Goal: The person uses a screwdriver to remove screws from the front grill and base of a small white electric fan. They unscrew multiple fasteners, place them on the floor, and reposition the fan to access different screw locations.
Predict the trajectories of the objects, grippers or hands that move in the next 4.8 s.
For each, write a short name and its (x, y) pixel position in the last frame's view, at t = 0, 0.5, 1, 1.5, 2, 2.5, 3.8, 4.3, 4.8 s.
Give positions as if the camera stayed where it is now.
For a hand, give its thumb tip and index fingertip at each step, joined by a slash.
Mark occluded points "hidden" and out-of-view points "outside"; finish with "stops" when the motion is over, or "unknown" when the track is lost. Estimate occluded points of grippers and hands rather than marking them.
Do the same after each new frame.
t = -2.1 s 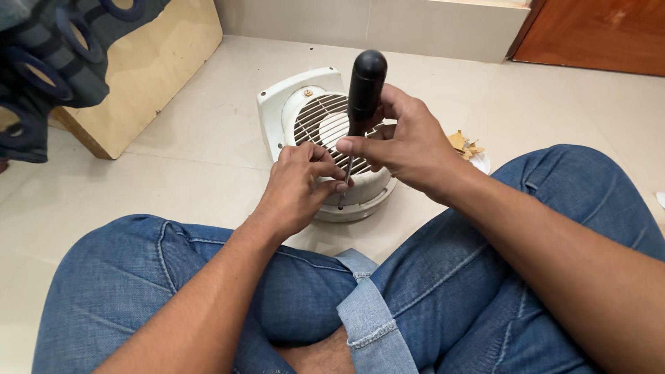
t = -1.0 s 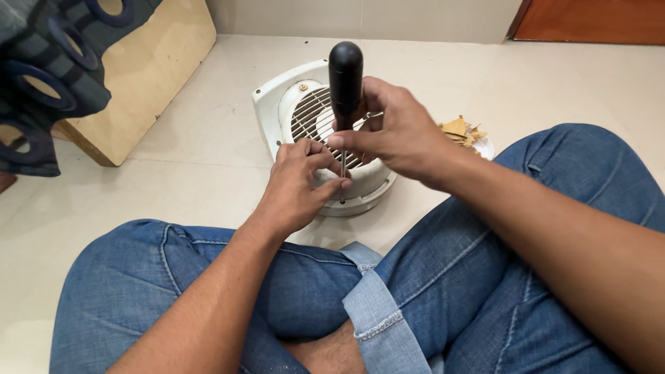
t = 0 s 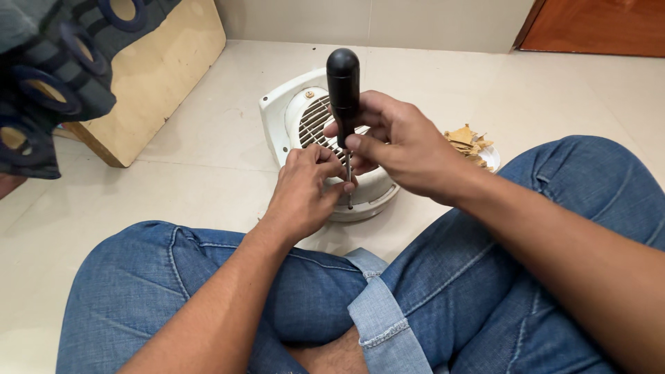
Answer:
right hand: (350, 141)/(334, 112) (333, 137)/(347, 114) (342, 135)/(323, 115) (327, 144)/(330, 127) (336, 150)/(323, 126) (328, 145)/(346, 121) (348, 144)/(329, 113) (331, 154)/(344, 124) (353, 147)/(327, 113)

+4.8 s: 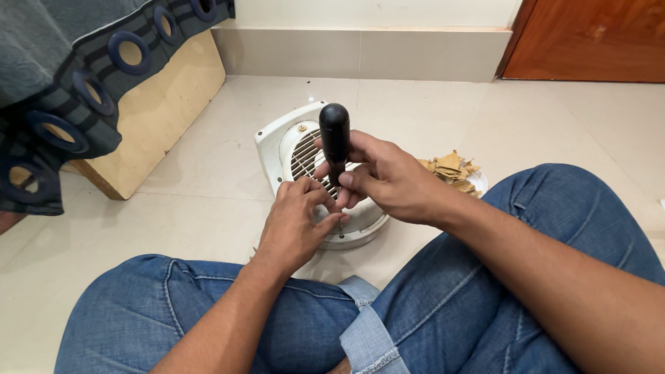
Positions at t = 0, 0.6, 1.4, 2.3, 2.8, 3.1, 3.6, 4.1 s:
black-handled screwdriver: (337, 168) (338, 171) (339, 168) (342, 160) (341, 158) (343, 162) (353, 155) (343, 161)
left hand: (345, 221)/(334, 209) (343, 224)/(335, 217) (336, 224)/(336, 212) (334, 218)/(325, 191) (335, 217)/(317, 191) stops
right hand: (345, 177)/(319, 145) (321, 186)/(335, 156) (331, 185)/(332, 160) (347, 167)/(327, 157) (347, 165)/(324, 155) (340, 178)/(340, 163) (344, 167)/(339, 137) (333, 177)/(349, 157)

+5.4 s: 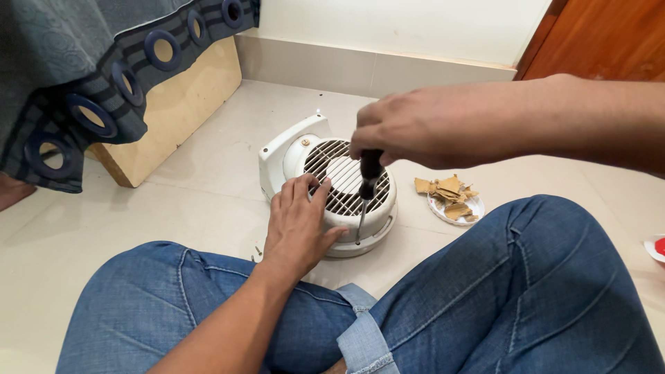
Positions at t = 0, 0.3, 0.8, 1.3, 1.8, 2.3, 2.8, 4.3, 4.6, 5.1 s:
black-handled screwdriver: (369, 182) (375, 191) (384, 195) (375, 179) (370, 184) (372, 187) (399, 179) (397, 175) (391, 179) (380, 174)
small white electric fan: (331, 188) (331, 188) (331, 188) (331, 188) (331, 188) (334, 185) (325, 190) (325, 186) (319, 186) (316, 187)
small metal screw: (357, 242) (355, 244) (355, 245) (360, 240) (354, 241) (360, 239) (376, 231) (370, 233) stops
left hand: (344, 233)/(326, 180) (342, 235)/(326, 179) (343, 236)/(328, 180) (347, 228)/(332, 184) (344, 232)/(331, 185) (346, 227)/(334, 185) (346, 229)/(342, 196) (339, 230)/(341, 186) (337, 233)/(338, 184) (334, 232)/(333, 186)
right hand: (382, 167)/(363, 151) (394, 197)/(377, 185) (364, 185)/(400, 184) (395, 175)/(369, 156) (375, 186)/(388, 155) (377, 188)/(388, 165) (409, 188)/(414, 171) (376, 127)/(382, 133) (370, 126)/(387, 145) (350, 127)/(361, 153)

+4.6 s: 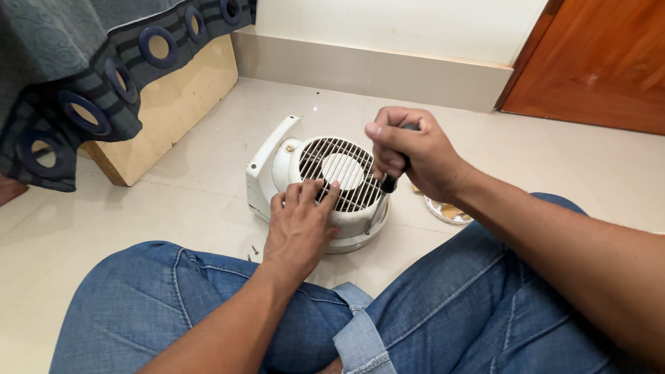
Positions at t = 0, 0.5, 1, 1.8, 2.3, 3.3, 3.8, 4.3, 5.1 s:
black-handled screwdriver: (391, 179) (379, 174) (374, 171) (409, 142) (416, 140) (388, 146) (388, 149) (408, 149) (354, 166)
left hand: (335, 233)/(336, 184) (332, 232)/(331, 186) (334, 219)/(325, 180) (290, 180)/(285, 189) (279, 179)/(285, 199) (245, 270)/(231, 258) (253, 214)/(250, 232) (285, 198)/(297, 203) (261, 184)/(267, 183)
right hand: (369, 126)/(386, 145) (349, 127)/(360, 153) (342, 126)/(352, 143) (381, 136)/(382, 141) (391, 128)/(394, 133) (360, 143)/(366, 149) (360, 146)/(366, 154) (409, 115)/(394, 155) (383, 175)/(334, 145)

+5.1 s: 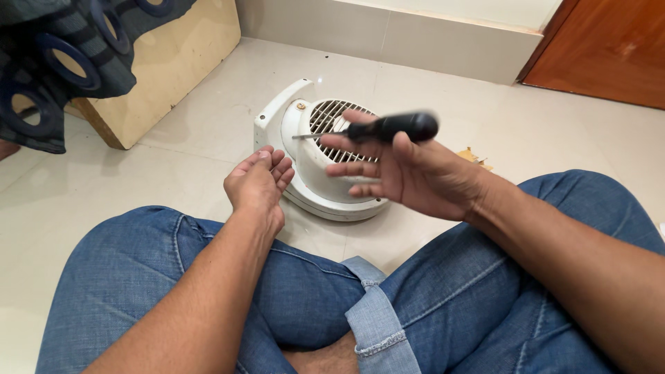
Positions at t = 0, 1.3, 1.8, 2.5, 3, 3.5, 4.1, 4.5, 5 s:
black-handled screwdriver: (366, 131) (341, 188) (340, 186) (351, 178) (345, 183) (358, 161) (358, 170) (357, 172) (359, 161)
small metal screw: hidden (252, 146) (248, 154) (256, 151) (259, 140) (289, 97) (287, 115) (283, 118) (299, 94)
small metal screw: hidden hidden hidden hidden hidden (244, 223) (244, 223) (244, 223) (244, 184)
left hand: (265, 152)/(270, 152) (238, 148)/(253, 147) (238, 147)/(250, 152) (250, 144)/(257, 150) (256, 145)/(264, 148) (243, 136)/(231, 128) (307, 182)/(261, 161) (245, 214)/(242, 201) (234, 224)/(236, 215)
right hand: (399, 139)/(343, 110) (348, 206)/(321, 172) (350, 208)/(331, 178) (354, 174)/(358, 184) (348, 186)/(344, 186) (357, 168)/(361, 168) (355, 179)/(359, 175) (355, 180)/(359, 176) (359, 170)/(363, 166)

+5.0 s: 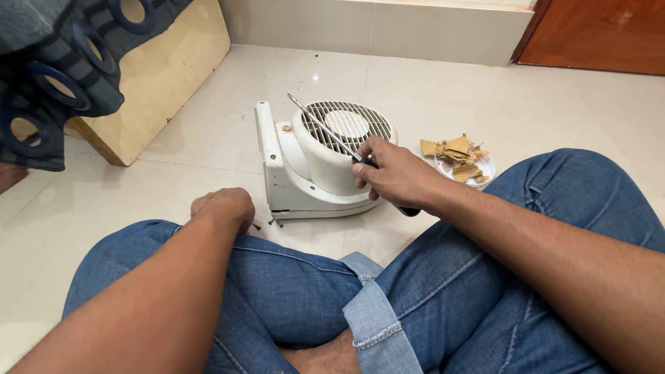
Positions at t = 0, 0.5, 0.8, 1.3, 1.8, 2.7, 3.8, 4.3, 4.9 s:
black-handled screwdriver: (356, 158) (358, 158) (357, 158) (357, 161) (356, 162) (359, 153) (355, 161) (354, 164) (374, 146)
small metal screw: (291, 97) (291, 96) (289, 98) (290, 104) (287, 106) (297, 79) (276, 107) (273, 114) (320, 66)
small metal screw: (245, 190) (240, 143) (227, 132) (274, 157) hidden hidden hidden hidden hidden
left hand: (240, 230)/(241, 220) (253, 136)/(245, 137) (246, 121)/(239, 123) (270, 159)/(271, 156) (274, 167)/(263, 114) (280, 185)/(252, 144) (280, 138)/(269, 165) (288, 138)/(299, 165) (274, 136)/(266, 156)
right hand: (357, 166)/(361, 162) (355, 162)/(361, 164) (355, 163)/(359, 165) (354, 164)/(358, 167) (354, 166)/(357, 167) (344, 163)/(350, 163) (335, 172)/(347, 173) (329, 177)/(341, 173) (354, 146)/(357, 161)

